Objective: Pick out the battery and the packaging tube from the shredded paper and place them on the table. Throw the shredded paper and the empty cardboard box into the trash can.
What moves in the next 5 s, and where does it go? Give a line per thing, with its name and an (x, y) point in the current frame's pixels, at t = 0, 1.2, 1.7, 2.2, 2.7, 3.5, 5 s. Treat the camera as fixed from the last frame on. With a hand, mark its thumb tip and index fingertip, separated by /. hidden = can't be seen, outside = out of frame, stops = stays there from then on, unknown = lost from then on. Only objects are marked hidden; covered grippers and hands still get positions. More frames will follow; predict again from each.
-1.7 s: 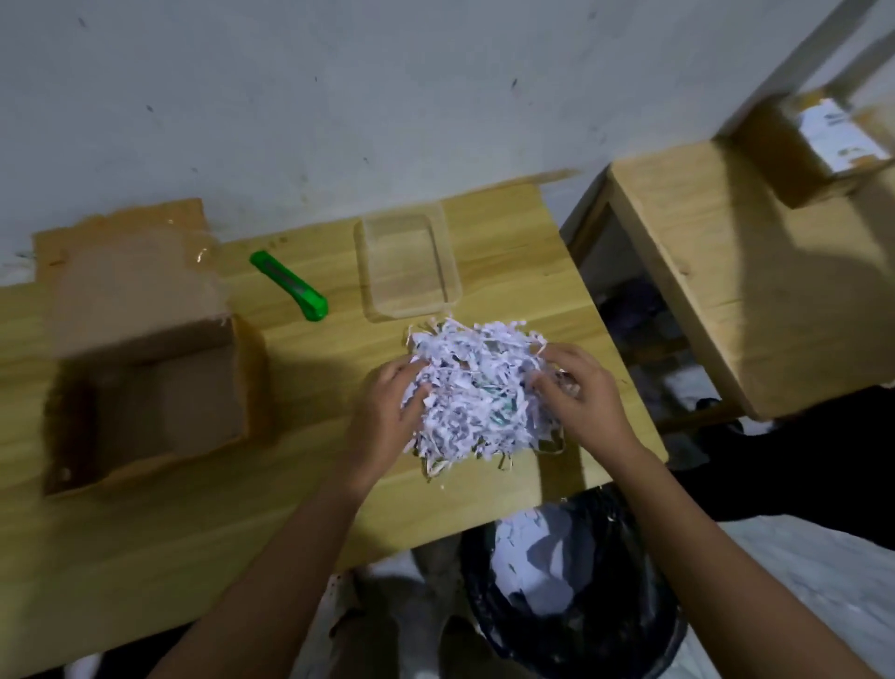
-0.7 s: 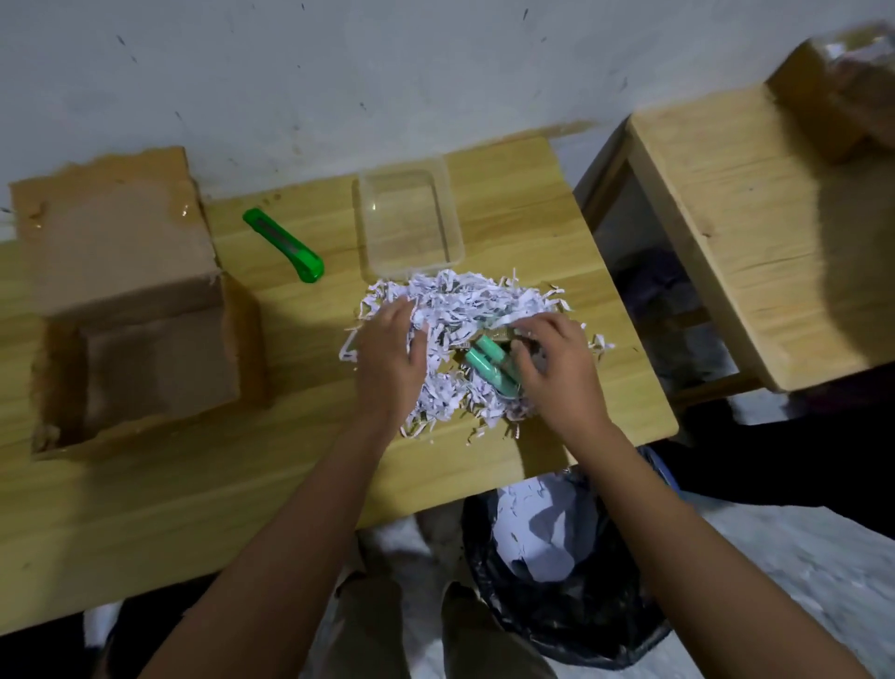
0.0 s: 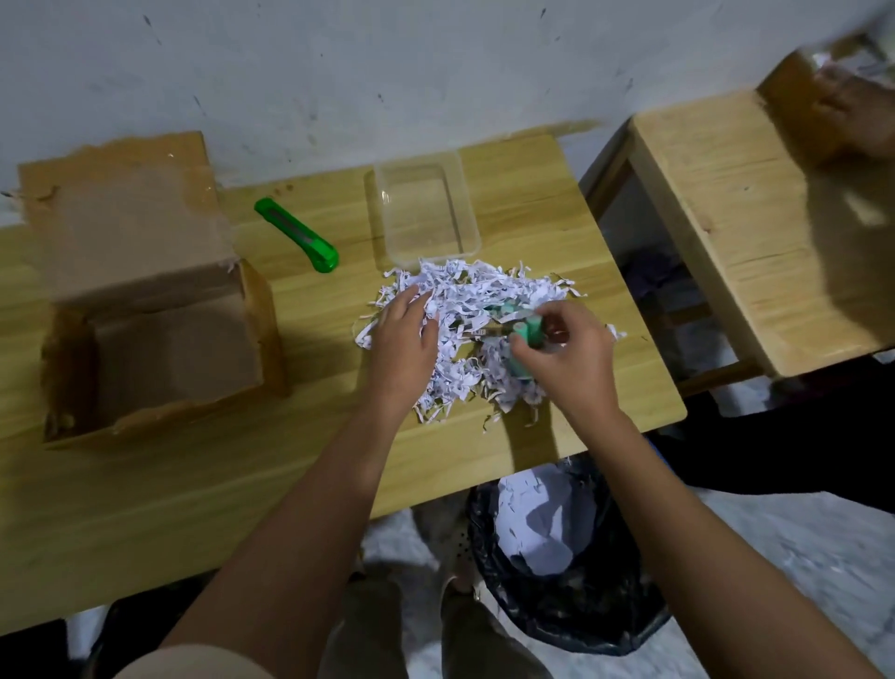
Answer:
pair of mint green batteries: (524, 343) (510, 219) stops
green tube in card-backed packaging: hidden (517, 321) (497, 320) (513, 309) (563, 229) (551, 210) (551, 210)
left hand: (431, 315)/(427, 291) (428, 312)/(426, 288) (422, 308)/(420, 283) (421, 308)/(415, 282) (421, 307)/(415, 281) (426, 302)/(389, 272) (478, 410)/(436, 287)
right hand: (515, 334)/(532, 313) (537, 241)/(547, 225) (501, 336)/(506, 298) (519, 317)/(527, 295) (575, 249)/(589, 234) (554, 247)/(566, 226) (508, 402)/(544, 277)

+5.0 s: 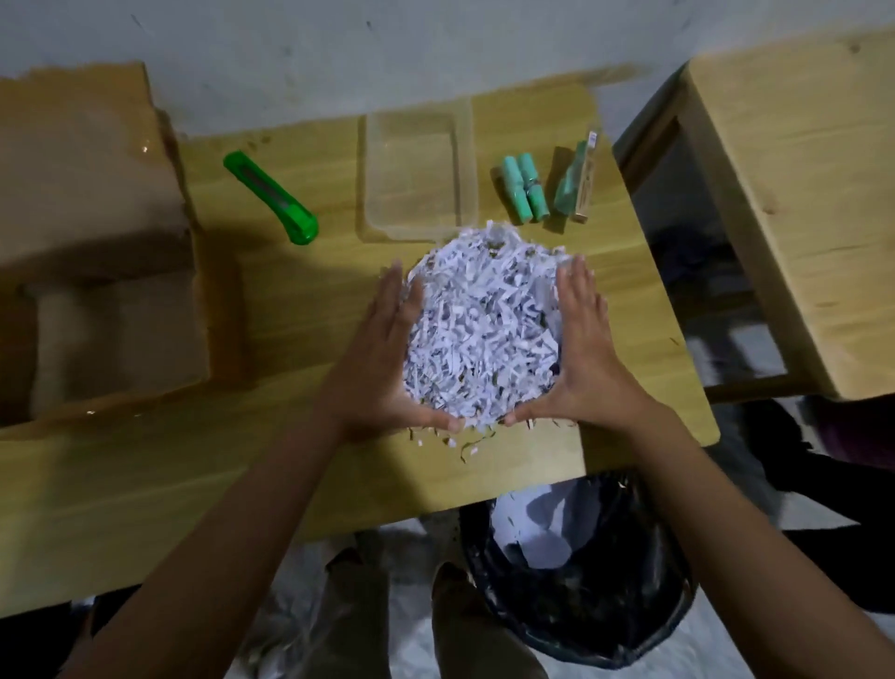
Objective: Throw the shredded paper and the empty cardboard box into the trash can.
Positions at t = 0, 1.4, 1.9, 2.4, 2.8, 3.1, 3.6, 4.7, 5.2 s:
pile of white shredded paper: (482, 326) (632, 514) (578, 538) (529, 519) stops
small white paper scraps: hidden (595, 337) (595, 337) (595, 337) (595, 337) (503, 295) (472, 263) hidden hidden
left hand: (464, 424)/(422, 271) (696, 576)/(687, 524) (647, 554)/(640, 521) (710, 580)/(707, 540) (391, 345)/(371, 310) (352, 335)/(325, 292) (352, 333)/(324, 286) (470, 373)/(438, 328) (468, 373)/(439, 328)
right hand: (501, 416)/(558, 265) (638, 593)/(697, 555) (633, 594)/(678, 560) (710, 598)/(734, 562) (588, 389)/(665, 344) (449, 362)/(523, 289) (437, 245)/(487, 191) (565, 364)/(560, 330) (641, 375)/(650, 346)

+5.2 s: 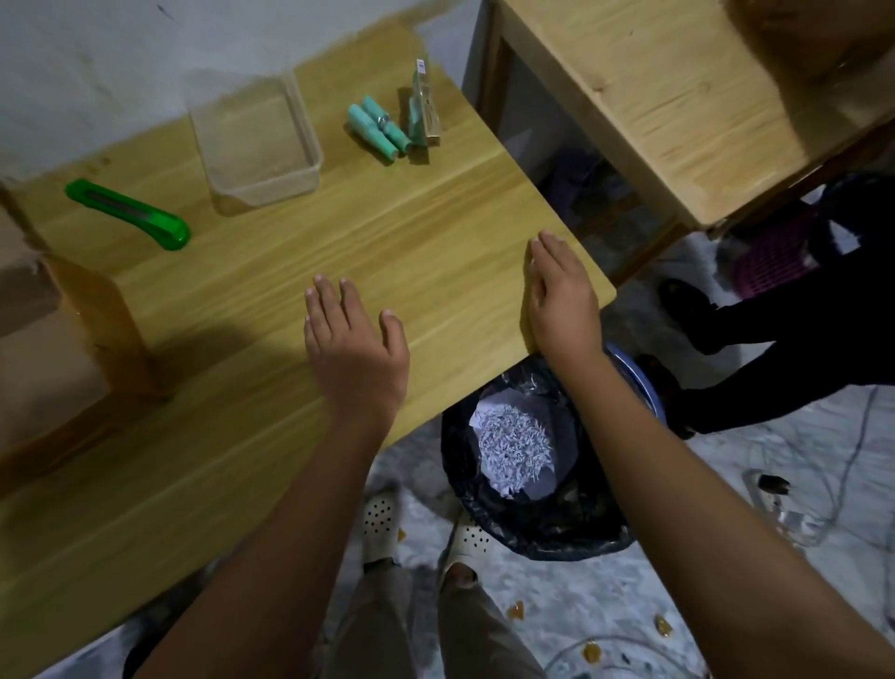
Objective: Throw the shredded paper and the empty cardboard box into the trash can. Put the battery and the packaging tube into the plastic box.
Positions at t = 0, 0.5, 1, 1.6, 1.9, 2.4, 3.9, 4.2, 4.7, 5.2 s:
green tube in card-backed packaging: (422, 106) (422, 106) (422, 106) (422, 106) (422, 106) (422, 106) (422, 106) (422, 106) (389, 84) (378, 105)
brown cardboard box: (59, 343) (59, 343) (59, 343) (59, 343) (42, 328) (355, 176) (519, 436) (519, 436) hidden hidden
left hand: (382, 314)/(341, 284) (399, 323)/(358, 291) (410, 334)/(374, 299) outside outside (165, 280)/(139, 205) (625, 294)/(615, 263) (263, 106)/(235, 89) (218, 138)/(192, 113) (216, 135)/(191, 111)
right hand: (536, 264)/(536, 238) (580, 398)/(572, 380) (613, 393)/(612, 379) (103, 323)/(111, 275) (65, 348)/(65, 288) (462, 273)/(478, 188) (661, 305)/(658, 274) (449, 134)/(474, 93) (341, 125)/(377, 38) (351, 151)/(366, 69)

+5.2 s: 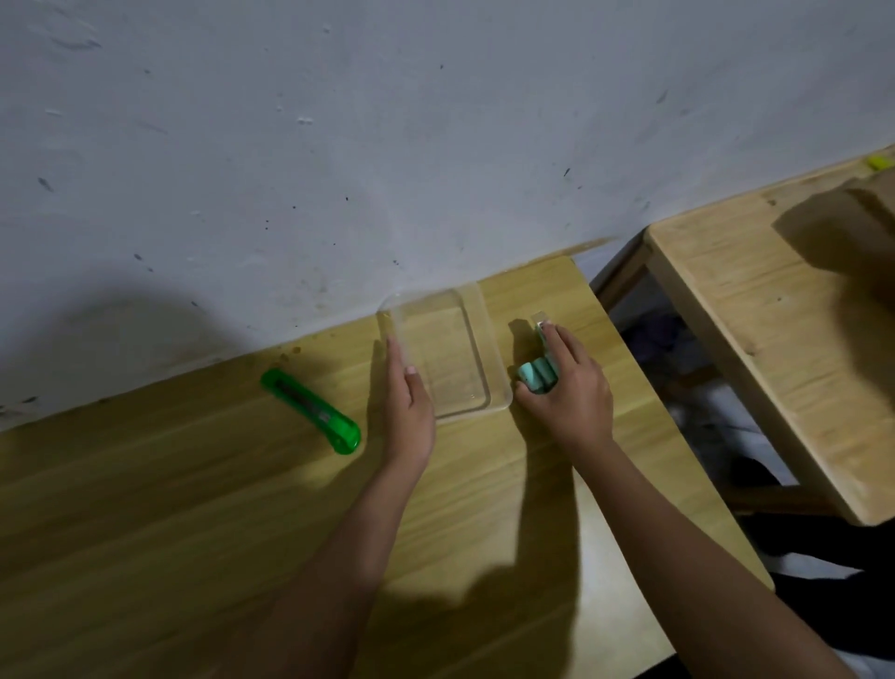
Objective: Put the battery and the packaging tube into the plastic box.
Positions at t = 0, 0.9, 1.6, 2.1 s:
pair of mint green batteries: (537, 374) (506, 342) (446, 382) (436, 371)
green tube in card-backed packaging: (544, 336) (518, 310) (453, 338) (447, 320)
right hand: (520, 384)/(549, 320) (489, 349)/(524, 281) (436, 372)/(450, 310) (445, 372)/(461, 308)

